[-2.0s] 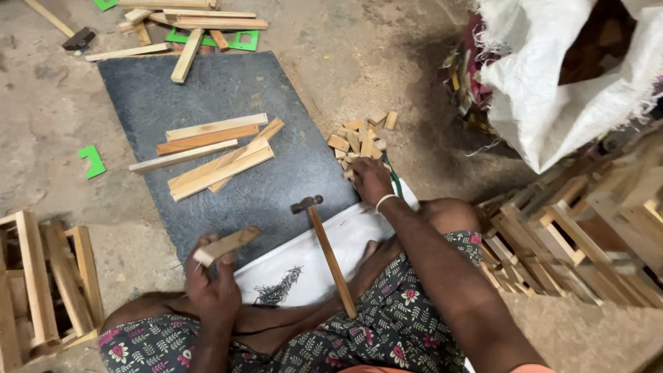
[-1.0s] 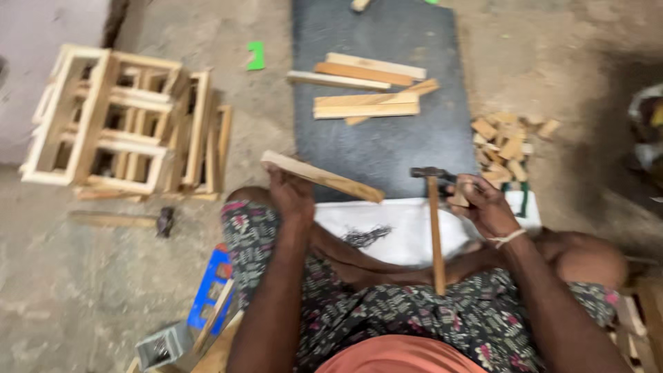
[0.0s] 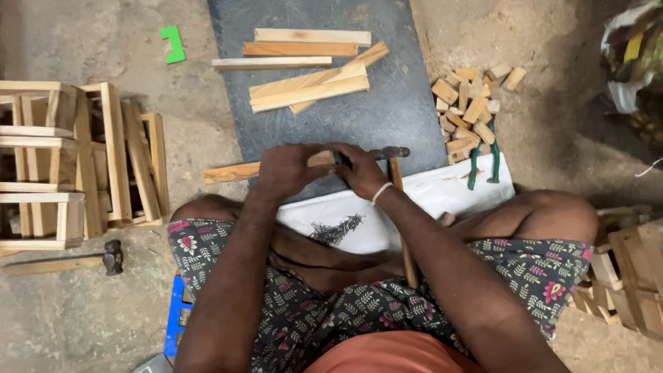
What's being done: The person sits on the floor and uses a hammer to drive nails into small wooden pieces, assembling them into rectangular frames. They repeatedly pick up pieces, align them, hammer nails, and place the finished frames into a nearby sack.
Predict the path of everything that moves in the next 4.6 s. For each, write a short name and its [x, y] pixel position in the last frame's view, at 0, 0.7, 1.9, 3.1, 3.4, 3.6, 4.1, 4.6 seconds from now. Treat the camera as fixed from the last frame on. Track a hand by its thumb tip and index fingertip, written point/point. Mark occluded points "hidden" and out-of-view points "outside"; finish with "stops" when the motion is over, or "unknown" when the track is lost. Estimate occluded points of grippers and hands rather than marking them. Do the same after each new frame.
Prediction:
ball-peen hammer with wooden handle: [401, 207] [403, 201] [390, 149] hidden hidden [404, 192] [398, 190] [553, 222]
orange-brown wooden strip: [269, 168] [272, 172] [267, 159] [275, 177] [244, 174] [265, 173] stops
small wooden block: hidden hidden hidden [346, 153] [342, 156] [331, 164] [328, 167] [330, 160]
left hand: [329, 172]/[323, 147] [327, 171]/[322, 148] [330, 162]/[323, 137] [320, 179]/[318, 158] [295, 166]/[291, 137] [328, 177]/[322, 149] [330, 177]/[324, 155] [329, 174]/[325, 157]
right hand: [333, 171]/[328, 149] [382, 213]/[388, 182] [410, 208]/[420, 210] [355, 159]/[352, 147] [352, 168]/[347, 149] [340, 172]/[336, 153] [389, 200]/[392, 179] [446, 235]/[445, 223]

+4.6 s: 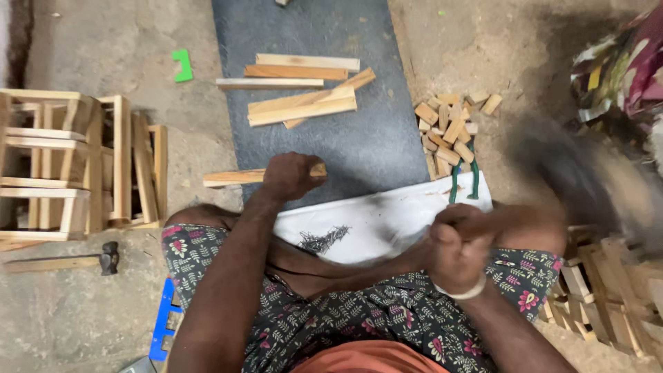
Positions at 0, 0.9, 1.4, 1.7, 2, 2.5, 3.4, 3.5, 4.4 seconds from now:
ball-peen hammer with wooden handle: [523, 212] [389, 206] [389, 206] [389, 206] [389, 206] [389, 206] [388, 195] [389, 192] [422, 178]
orange-brown wooden strip: [264, 175] [274, 165] [272, 172] [269, 164] [272, 171] [268, 171] [267, 172] [269, 169] hidden
pale wooden strip: [302, 112] [302, 112] [302, 112] [291, 105] [303, 110] [305, 172] [271, 161] [273, 158] [287, 169]
small wooden block: hidden [220, 160] [216, 177] [213, 171] [218, 176] [215, 175] hidden hidden hidden
small wooden block: [325, 165] [327, 154] [329, 164] [326, 152] [329, 160] [324, 161] [335, 162] [337, 160] hidden
left hand: [324, 178]/[321, 163] [328, 189]/[320, 160] [309, 177]/[303, 160] [287, 158]/[283, 148] [286, 152]/[285, 150] [276, 118]/[288, 116] [335, 168]/[331, 150] [336, 167]/[332, 149] [328, 167]/[329, 158]
right hand: [428, 226]/[429, 217] [389, 192]/[399, 179] [344, 126]/[350, 111] [334, 116]/[348, 93] [340, 130]/[343, 120] [340, 248]/[340, 239] [389, 222]/[386, 212] [388, 220]/[383, 221] [417, 210]/[409, 205]

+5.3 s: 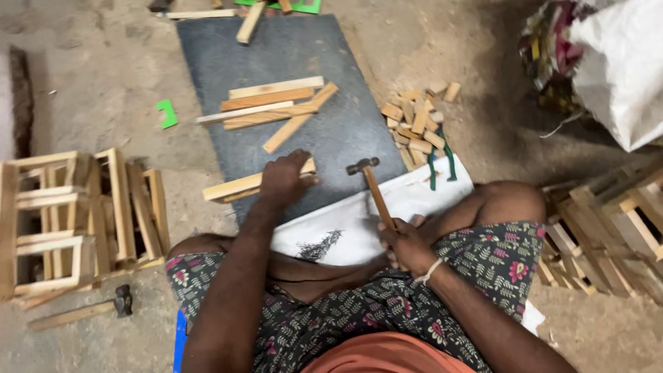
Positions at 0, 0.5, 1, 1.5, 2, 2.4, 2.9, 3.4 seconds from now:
ball-peen hammer with wooden handle: [379, 203] [352, 194] [356, 171] [365, 156] [395, 194] [388, 193] [394, 192] [397, 195]
orange-brown wooden strip: [254, 192] [256, 188] [253, 189] [250, 194] [198, 196] [151, 199] [69, 203] [55, 213]
pale wooden strip: [259, 179] [266, 174] [261, 177] [258, 181] [271, 190] [283, 191] [106, 188] [96, 205]
small wooden block: [312, 177] hidden hidden hidden hidden hidden [57, 139] [65, 152]
left hand: [319, 182]/[307, 154] [318, 175]/[311, 164] [314, 176]/[309, 161] [314, 180]/[307, 168] [336, 172]/[326, 158] [301, 186]/[300, 177] [97, 263]/[93, 242] [73, 225]/[39, 222]
right hand: [380, 227]/[383, 236] [356, 221]/[358, 229] [372, 213]/[371, 212] [381, 206]/[387, 193] [400, 226]/[399, 226] [396, 220]/[403, 234] [392, 212]/[401, 221] [390, 220]/[399, 228]

